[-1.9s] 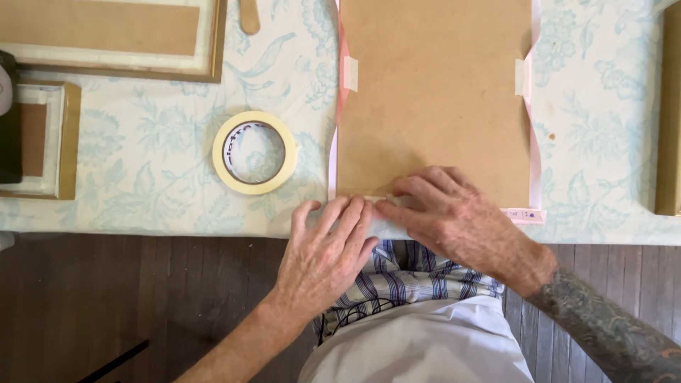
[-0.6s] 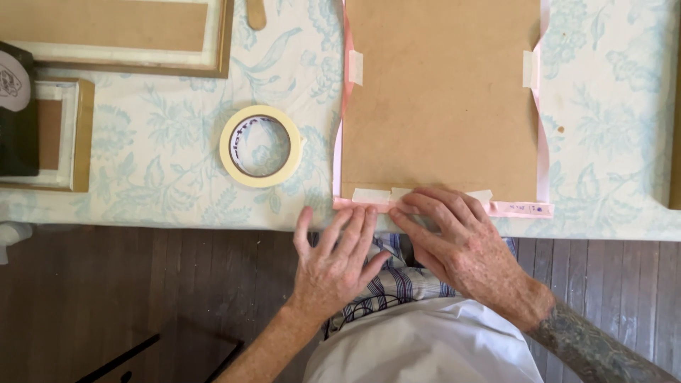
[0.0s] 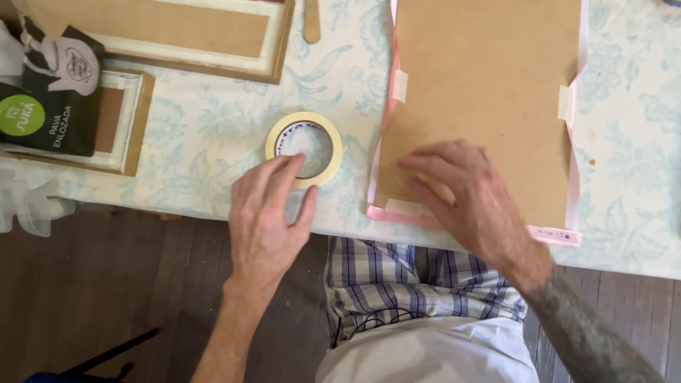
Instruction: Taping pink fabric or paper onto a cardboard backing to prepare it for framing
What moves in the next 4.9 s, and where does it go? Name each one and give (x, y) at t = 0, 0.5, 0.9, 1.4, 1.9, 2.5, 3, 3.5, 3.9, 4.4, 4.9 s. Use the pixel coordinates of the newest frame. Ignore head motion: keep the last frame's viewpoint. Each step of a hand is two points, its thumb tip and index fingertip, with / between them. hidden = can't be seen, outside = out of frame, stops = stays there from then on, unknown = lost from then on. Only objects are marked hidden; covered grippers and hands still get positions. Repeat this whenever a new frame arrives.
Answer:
roll of masking tape: (303, 150) (299, 146) (304, 153) (309, 154) (315, 157) (286, 144) (289, 150) stops
small piece of masking tape: hidden hidden hidden (366, 154) (364, 152) (400, 188) (396, 195) (404, 195) (450, 197) (486, 206) (498, 220)
left hand: (316, 187)/(301, 156) (327, 174)/(322, 143) (337, 176)/(340, 147) (344, 159)/(347, 155) (344, 155)/(344, 156) (329, 148)/(328, 134) (397, 204)/(396, 179) (407, 212)/(404, 200) (449, 200)/(449, 189) (488, 213)/(487, 202) (502, 218)/(500, 212)
right hand: (410, 187)/(405, 163) (333, 153)/(331, 127) (361, 161)/(360, 156) (354, 157)/(353, 150) (351, 158)/(351, 151) (390, 201)/(390, 187) (406, 206)/(404, 197) (411, 205)/(413, 189) (444, 211)/(449, 198) (490, 208)/(485, 208) (496, 231)/(500, 216)

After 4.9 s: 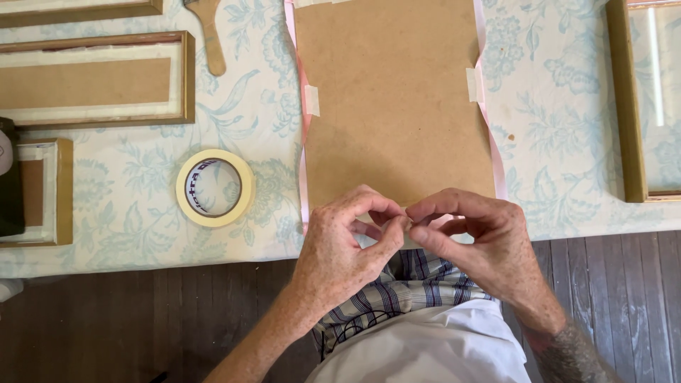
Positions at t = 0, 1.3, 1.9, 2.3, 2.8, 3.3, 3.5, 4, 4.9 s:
small piece of masking tape: (408, 222) (423, 225) (436, 231) (443, 225) (433, 228) (365, 223) (335, 228) (307, 230) (307, 227)
left hand: (408, 221)/(406, 215) (422, 232)/(422, 226) (436, 236)/(434, 233) (442, 233)/(440, 226) (436, 247)/(429, 226) (317, 269)/(359, 228) (277, 256)/(314, 230) (303, 231)/(298, 212) (301, 221)/(306, 203)
right hand: (408, 234)/(411, 217) (525, 273)/(553, 282) (560, 286)/(562, 284) (580, 286)/(579, 299) (496, 274)/(501, 264) (367, 237)/(361, 217) (343, 240)/(347, 228) (316, 240)/(312, 230) (310, 228)/(307, 222)

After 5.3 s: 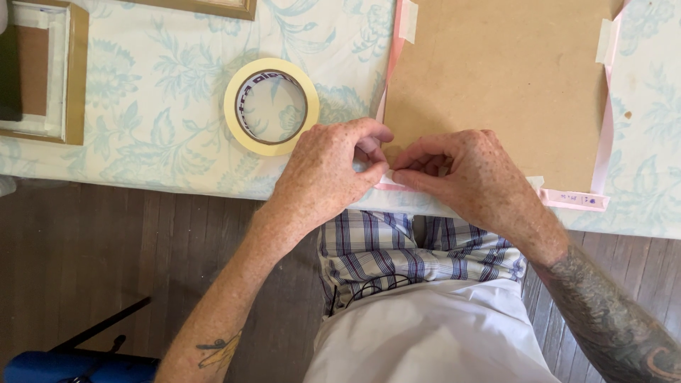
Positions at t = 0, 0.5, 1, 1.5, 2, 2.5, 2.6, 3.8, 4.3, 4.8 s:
left hand: (377, 165)/(390, 143) (374, 168)/(389, 145) (384, 174)/(393, 147) (388, 183)/(393, 147) (380, 182)/(386, 157) (383, 184)/(380, 170) (388, 181)/(378, 172) (385, 171)/(373, 167) (384, 175)/(380, 176) (386, 174)/(377, 177)
right hand: (394, 177)/(390, 172) (392, 178)/(390, 176) (392, 178)/(387, 173) (386, 181)/(391, 176) (382, 187)/(394, 177) (389, 183)/(402, 182) (392, 184)/(400, 180) (397, 180)/(402, 182) (404, 177)/(406, 180) (399, 180)/(412, 183)

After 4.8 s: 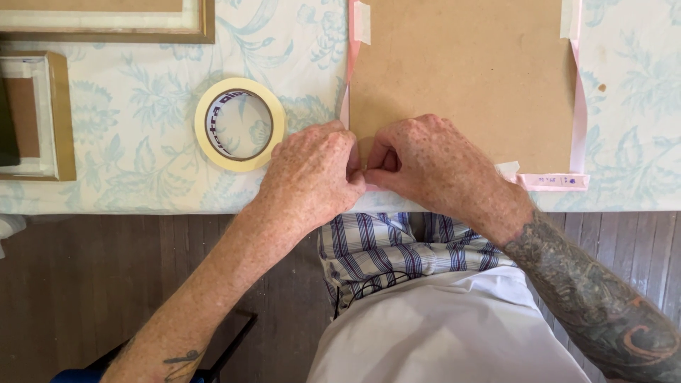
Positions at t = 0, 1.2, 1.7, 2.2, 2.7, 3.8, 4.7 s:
roll of masking tape: (239, 123) (239, 123) (239, 123) (239, 123) (239, 123) (239, 123) (275, 144)
left hand: (355, 174)/(346, 178) (357, 171)/(343, 168) (360, 177)/(345, 161) (366, 199)/(374, 177) (389, 212)/(362, 163) (297, 167)/(258, 134) (310, 166)/(300, 113)
right hand: (365, 179)/(378, 181) (359, 184)/(379, 179) (380, 177)/(388, 175) (397, 176)/(399, 170) (391, 191)/(380, 177) (419, 198)/(410, 183) (308, 145)/(307, 126)

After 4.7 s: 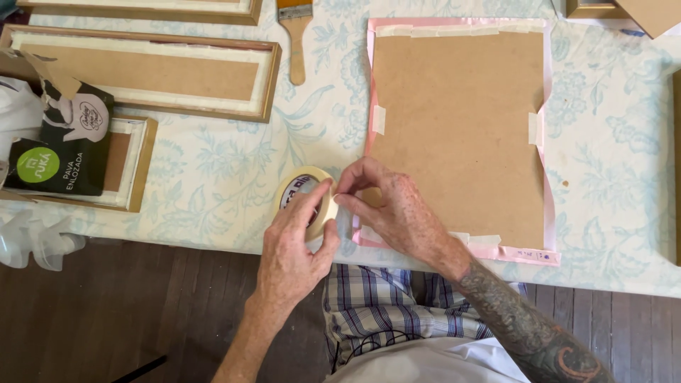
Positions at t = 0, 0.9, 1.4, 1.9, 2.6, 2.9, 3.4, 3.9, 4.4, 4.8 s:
roll of masking tape: (306, 202) (321, 203) (316, 212) (316, 229) (280, 181) (292, 184) stops
small piece of masking tape: hidden (362, 194) (367, 203) (366, 208) (488, 247) (543, 265) (529, 252) (514, 244) stops
left hand: (333, 221)/(330, 182) (342, 210)/(345, 202) (344, 217)/(342, 198) (347, 216)/(347, 209) (313, 187)/(318, 175) (332, 188)/(325, 158) (527, 269)/(525, 242) (513, 245)/(519, 229) (510, 243)/(513, 240) (518, 252)/(506, 244)
right hand: (334, 205)/(334, 192) (352, 201)/(352, 187) (365, 215)/(359, 204) (362, 219)/(358, 208) (426, 326)/(393, 306) (554, 275)/(556, 266) (538, 256)/(534, 244) (532, 254)/(527, 244) (522, 250)/(523, 245) (522, 251)/(521, 242)

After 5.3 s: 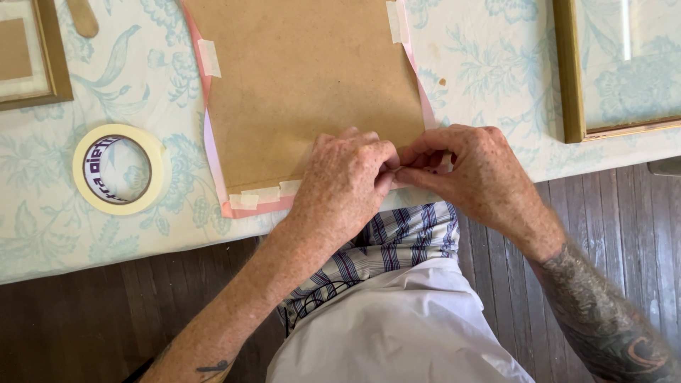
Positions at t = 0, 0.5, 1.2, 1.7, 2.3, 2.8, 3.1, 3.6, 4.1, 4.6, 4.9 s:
left hand: (395, 178)/(388, 174) (393, 181)/(390, 150) (393, 181)/(378, 178) (391, 176)/(376, 168) (394, 176)/(376, 168) (393, 177)/(383, 171) (390, 172)/(383, 167) (386, 172)/(385, 162) (392, 181)/(365, 144) (388, 181)/(360, 150) (374, 163)/(369, 146)
right hand: (392, 179)/(396, 170) (399, 182)/(401, 164) (401, 184)/(397, 172) (394, 180)/(400, 171) (395, 175)/(399, 170) (404, 175)/(403, 169) (404, 174)/(404, 170) (402, 175)/(408, 166) (408, 175)/(413, 166) (415, 169)/(423, 165) (426, 158)/(427, 155)

